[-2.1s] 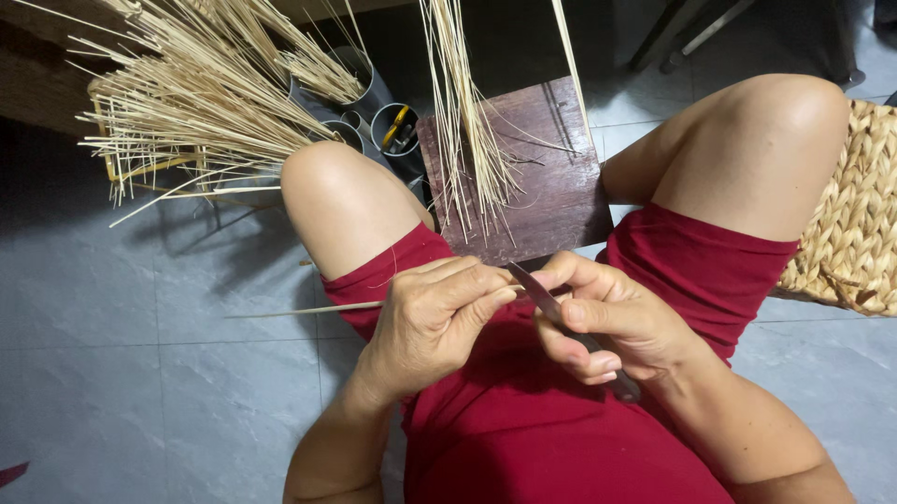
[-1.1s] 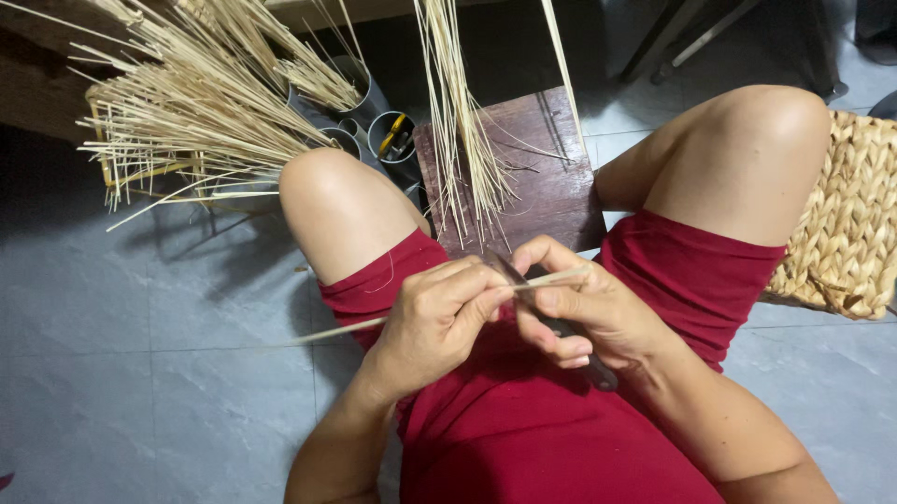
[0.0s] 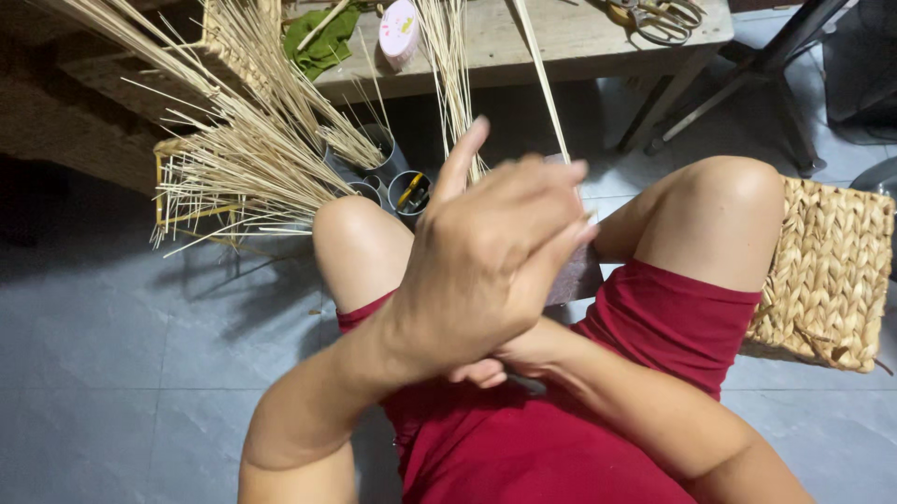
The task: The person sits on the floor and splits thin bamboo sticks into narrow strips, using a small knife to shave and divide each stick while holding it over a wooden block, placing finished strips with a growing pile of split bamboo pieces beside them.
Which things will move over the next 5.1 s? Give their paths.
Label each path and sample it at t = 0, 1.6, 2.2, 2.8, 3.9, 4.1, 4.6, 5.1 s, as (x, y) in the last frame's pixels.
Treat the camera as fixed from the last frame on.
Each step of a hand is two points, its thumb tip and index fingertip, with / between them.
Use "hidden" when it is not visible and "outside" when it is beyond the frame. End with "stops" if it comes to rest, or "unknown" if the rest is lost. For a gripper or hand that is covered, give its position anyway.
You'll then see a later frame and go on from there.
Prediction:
small knife with dark handle: (516, 375) (506, 316) (538, 307) (531, 296) (537, 281) (542, 277) (563, 262) (582, 247)
long flat bamboo strip: hidden (491, 156) (522, 136) (517, 137) (502, 164) (505, 162) (554, 150) (579, 144)
thin bamboo strip: hidden hidden hidden hidden hidden (484, 94) (504, 151) (522, 153)
right hand: (437, 343)/(447, 360) (476, 290)/(481, 293) (497, 266)/(501, 269) (497, 254)/(483, 269) (511, 232)/(510, 242) (514, 231)/(515, 237) (550, 213)/(549, 212) (568, 206)/(569, 207)

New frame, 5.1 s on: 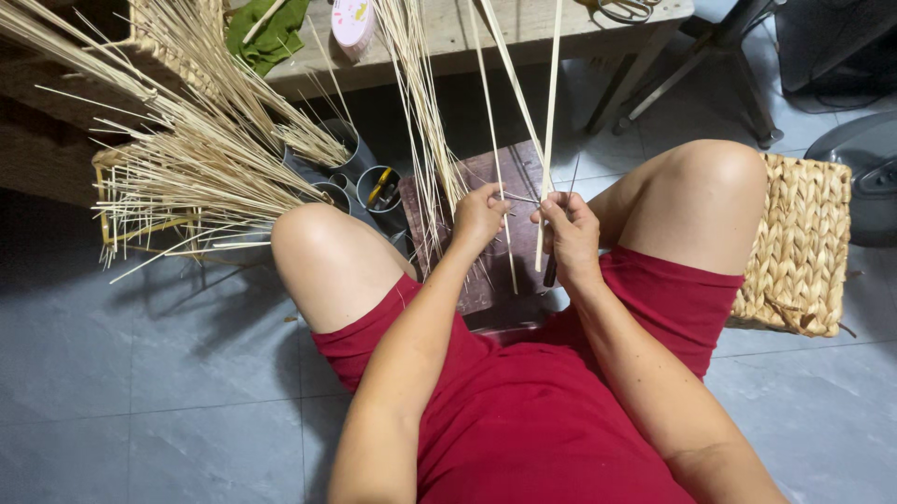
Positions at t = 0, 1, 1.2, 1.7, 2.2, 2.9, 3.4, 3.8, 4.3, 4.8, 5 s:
small knife with dark handle: (559, 232) (587, 213) (605, 204) (464, 307) (533, 303) (547, 331) (548, 333) (546, 335) (543, 337) stops
long flat bamboo strip: (549, 129) (544, 175) (533, 221) (453, 262) (328, 325) (354, 310) (353, 307) (348, 314) (343, 322) (339, 328) (341, 330)
thin bamboo strip: (493, 143) (484, 162) stops
left hand: (516, 195)/(509, 172) (345, 354)/(359, 348) (310, 370)/(316, 356) (461, 267)/(470, 226) (453, 268)/(463, 254) (475, 290)/(478, 278) (478, 295)/(477, 283) (477, 296)/(475, 285) (477, 298)/(473, 290) stops
right hand: (543, 193)/(544, 193) (588, 189)/(559, 164) (580, 183)/(567, 185) (435, 318)/(429, 317) (524, 290)/(484, 263) (552, 310)/(504, 277) (554, 310)/(506, 284) (548, 311)/(506, 289) (543, 310)/(504, 290) stops

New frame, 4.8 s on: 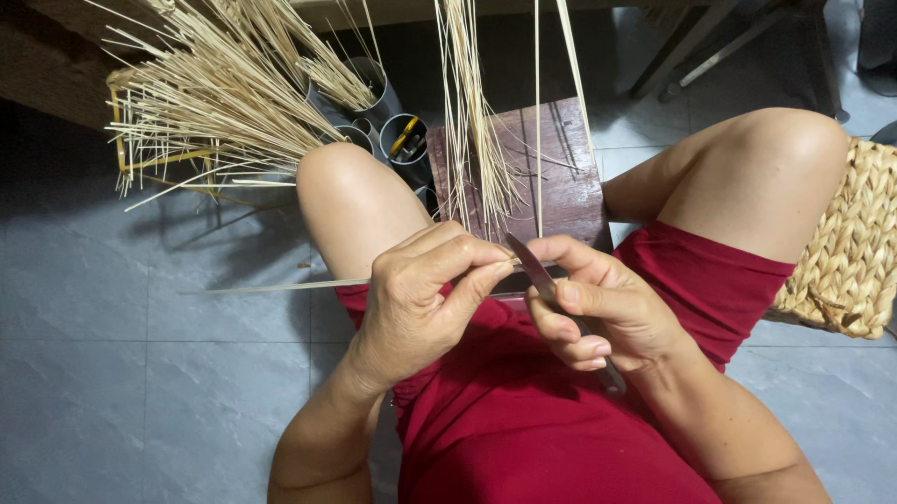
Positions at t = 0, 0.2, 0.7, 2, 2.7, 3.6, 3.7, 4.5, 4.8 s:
small knife with dark handle: (563, 312) (563, 311) (567, 303) (566, 309) (492, 298) (503, 283) (539, 274) (511, 280) (514, 280)
long flat bamboo strip: (357, 281) (359, 284) (389, 308) (541, 243) (510, 190) (503, 182) (530, 172) (521, 130) (496, 125)
left hand: (508, 265)/(502, 259) (510, 264)/(504, 259) (507, 275)/(505, 263) (531, 250)/(526, 220) (600, 51)/(590, 34) (595, 34)/(597, 37) (574, 129)/(578, 114) (564, 43)/(570, 58) (520, 41)/(526, 52)
right hand: (569, 284)/(528, 255) (569, 284)/(530, 254) (573, 280)/(541, 252) (545, 262)/(523, 242) (468, 269)/(454, 259) (485, 254)/(477, 252) (511, 232)/(502, 230) (491, 258)/(487, 258) (493, 256)/(491, 257)

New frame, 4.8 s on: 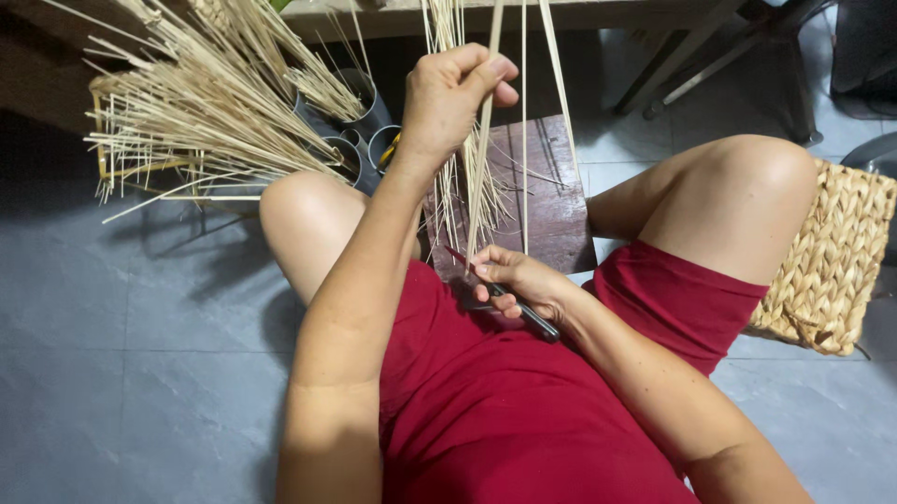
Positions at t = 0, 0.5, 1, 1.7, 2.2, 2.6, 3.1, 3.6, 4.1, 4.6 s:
small knife with dark handle: (500, 293) (499, 291) (505, 284) (522, 274) (526, 265) (529, 259) (539, 244) (526, 245) (554, 242) (552, 244)
long flat bamboo strip: (484, 140) (478, 138) (476, 133) (560, 130) (506, 120) (503, 121) (523, 116) (491, 90) (535, 80) (533, 73)
thin bamboo strip: hidden hidden hidden (593, 93) (501, 100) (479, 101) (498, 104) (394, 104) (463, 121) hidden
left hand: (507, 60)/(513, 71) (497, 68)/(506, 81) (491, 69)/(501, 78) (541, 159)/(540, 170) (511, 147)/(508, 147) (498, 144)/(500, 139) (506, 142)/(515, 150) (416, 109)/(430, 105) (492, 168)/(495, 170) (477, 165)/(468, 143)
right hand: (480, 268)/(478, 269) (475, 265)/(462, 279) (484, 257)/(471, 267) (503, 234)/(498, 244) (510, 227)/(495, 235) (515, 223)/(496, 227) (529, 208)/(507, 200) (517, 217)/(500, 203) (544, 197)/(536, 177) (543, 201)/(532, 180)

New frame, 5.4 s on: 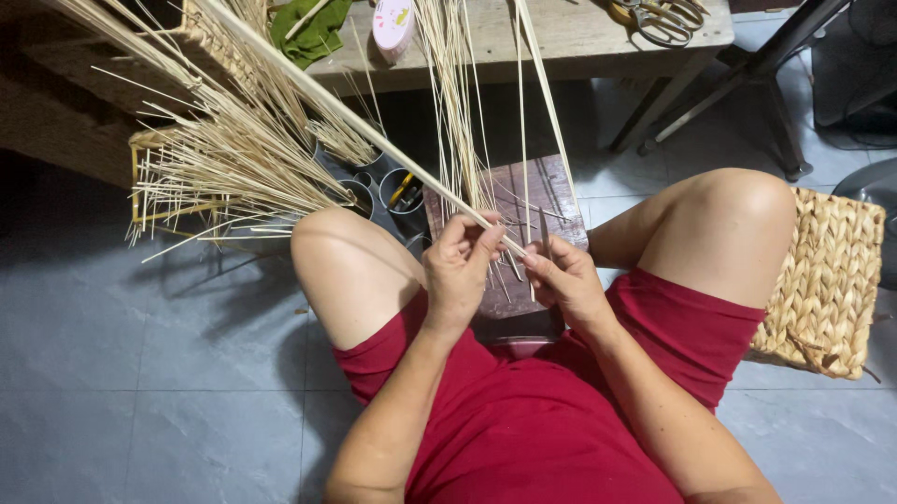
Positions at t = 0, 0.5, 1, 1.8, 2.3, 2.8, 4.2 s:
small knife with dark handle: (549, 266) (581, 257) (577, 269) (572, 333) (573, 338) (571, 342) (685, 263)
long flat bamboo strip: (364, 129) (296, 218) (382, 358) (418, 352) (419, 353) (412, 358) (509, 278)
left hand: (495, 228)/(494, 217) (399, 225)/(411, 224) (516, 291)/(515, 265) (504, 298)/(511, 280) (506, 299)/(512, 283) (512, 301)/(512, 290) (464, 299)/(474, 289)
right hand: (532, 258)/(527, 254) (568, 237)/(563, 244) (557, 266)/(544, 269) (585, 307)/(537, 268) (585, 311)/(539, 278) (580, 317)/(542, 294) (729, 232)/(710, 236)

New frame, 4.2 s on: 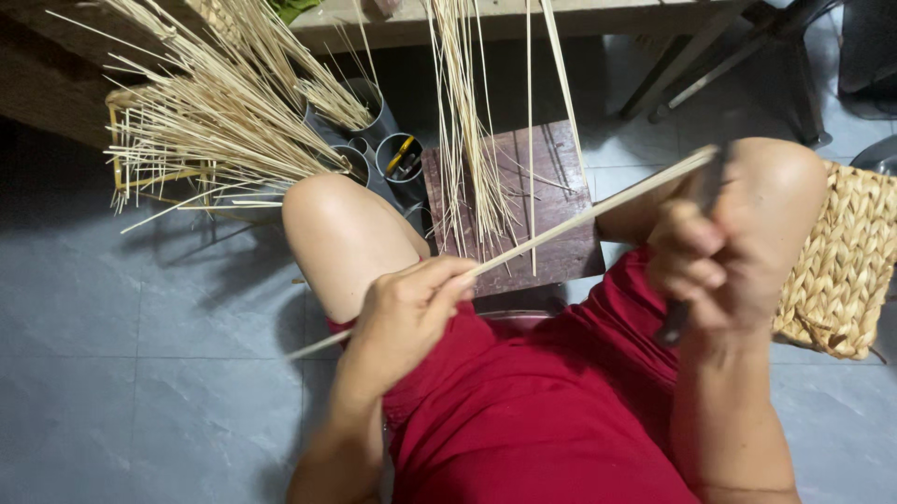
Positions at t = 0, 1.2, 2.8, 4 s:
small knife with dark handle: (698, 241) (628, 221) (573, 269) (575, 332)
long flat bamboo strip: (512, 253) (505, 207) hidden (403, 311)
left hand: (464, 276)/(475, 264) (342, 266)/(342, 230) unknown
right hand: (748, 208)/(727, 213) (641, 186)/(613, 170) (560, 247)/(533, 231) (590, 310)/(536, 274)

